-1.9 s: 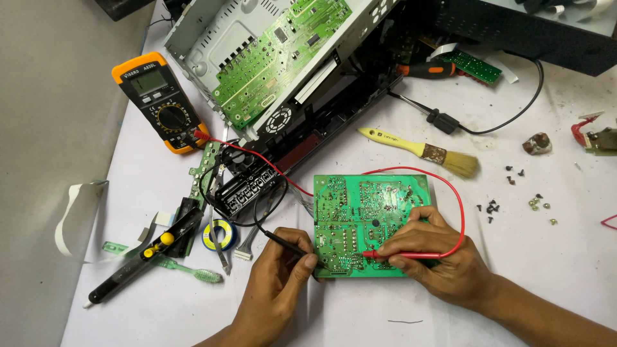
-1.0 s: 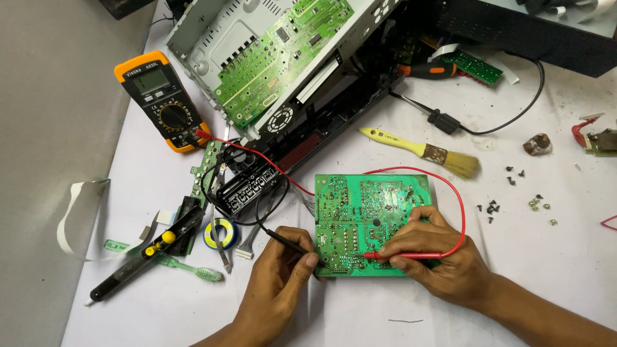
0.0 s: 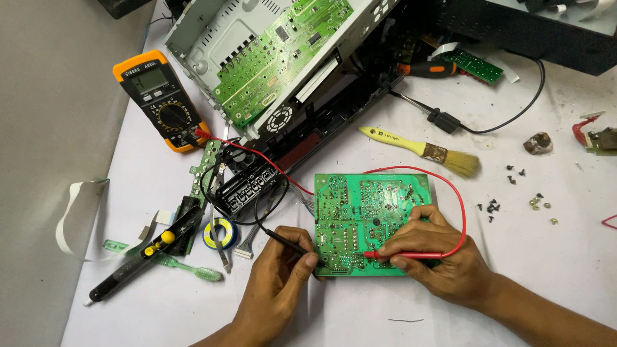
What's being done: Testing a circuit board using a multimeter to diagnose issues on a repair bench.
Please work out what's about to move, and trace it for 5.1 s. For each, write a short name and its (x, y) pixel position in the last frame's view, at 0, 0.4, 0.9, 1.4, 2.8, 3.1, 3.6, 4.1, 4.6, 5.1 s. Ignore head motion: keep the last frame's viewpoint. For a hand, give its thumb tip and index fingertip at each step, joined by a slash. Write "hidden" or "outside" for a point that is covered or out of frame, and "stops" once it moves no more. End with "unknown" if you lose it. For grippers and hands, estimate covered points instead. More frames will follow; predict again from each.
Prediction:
red multimeter probe: (403, 254) (403, 255) (403, 258) (404, 261) (399, 268) stops
right hand: (393, 263)/(383, 255) (392, 263)/(384, 255) (393, 266)/(380, 257) (393, 268)/(381, 261) (386, 274)/(378, 264) stops

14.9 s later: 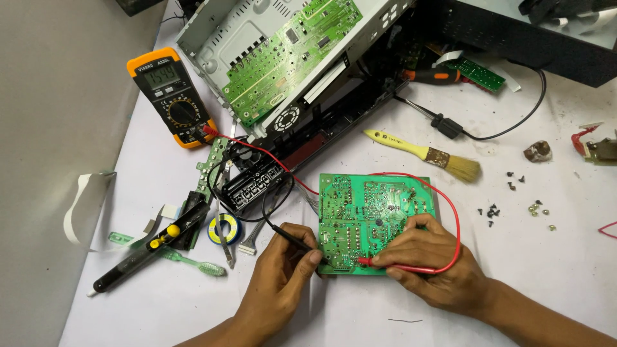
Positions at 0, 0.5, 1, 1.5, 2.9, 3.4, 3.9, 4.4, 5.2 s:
red multimeter probe: (397, 266) (396, 267) (389, 275) (456, 209) (462, 184) (457, 187) (455, 188) (454, 187) (457, 202)
left hand: (316, 252)/(315, 250) (317, 253)/(314, 251) (316, 252)/(315, 251) (315, 252)/(314, 249) (306, 248)/(303, 244) (315, 247)/(314, 246) (320, 251)/(318, 248) (319, 252)/(317, 247) (315, 249)/(311, 247)
right hand: (388, 270)/(375, 260) (387, 271)/(373, 261) (382, 280)/(369, 266) (457, 207)/(435, 203) (473, 171)/(449, 186) (465, 173)/(445, 188) (461, 176)/(440, 192) (459, 176)/(438, 192) (444, 276)/(439, 223)

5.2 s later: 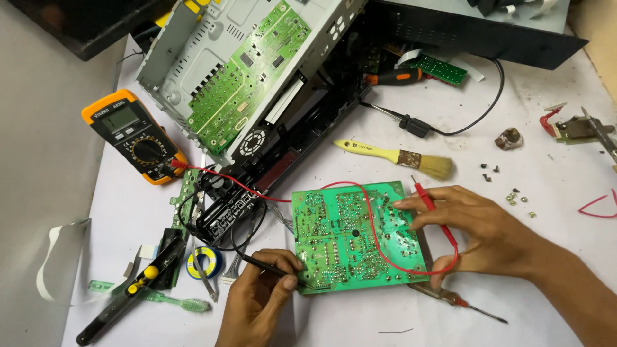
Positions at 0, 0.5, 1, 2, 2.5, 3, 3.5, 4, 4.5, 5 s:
green circuit board with yellow transformer: (356, 237) (369, 211) (358, 162) (355, 154) (357, 160) (362, 198) (369, 206) (366, 231) (361, 245) (361, 244)
red multimeter probe: (432, 207) (440, 199) (431, 159) (426, 148) (428, 152) (431, 181) (435, 187) (436, 207) (429, 213) (446, 215)
black multimeter probe: (273, 270) (248, 268) (265, 271) (271, 272) (270, 274) (264, 277) (254, 276) (257, 276) (262, 262) (274, 275)
left hand: (293, 276)/(289, 274) (254, 273)/(260, 266) (275, 275)/(278, 274) (284, 274)/(285, 273) (283, 278)/(284, 277) (272, 279)/(281, 280) (262, 281)/(272, 278) (262, 280)/(274, 277) (272, 263)/(292, 261) (290, 282)/(289, 279)
right hand: (429, 284)/(416, 231) (422, 234)/(415, 202) (420, 161)/(412, 146) (416, 151)/(404, 140) (419, 156)/(408, 144) (423, 196)/(409, 178) (426, 213)/(411, 191) (431, 238)/(416, 222) (424, 250)/(408, 229) (448, 250)/(424, 237)

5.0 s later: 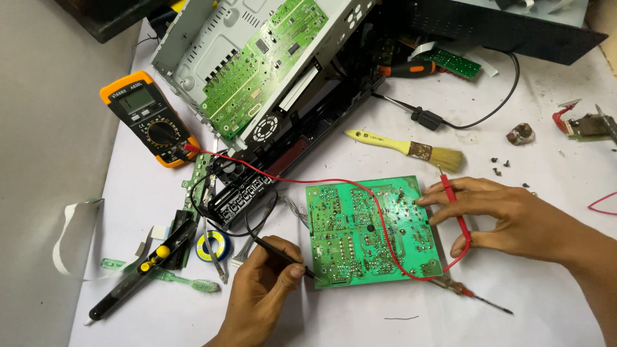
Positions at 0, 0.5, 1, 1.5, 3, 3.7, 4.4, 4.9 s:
red multimeter probe: (455, 205) (476, 259) (478, 179) (436, 200) (413, 210) stops
left hand: (300, 264)/(298, 262) (309, 271)/(308, 267) stops
right hand: (455, 240)/(433, 226) (469, 300)/(457, 281) (497, 164)/(469, 177) (427, 203)/(426, 196) (398, 209)/(401, 215) stops

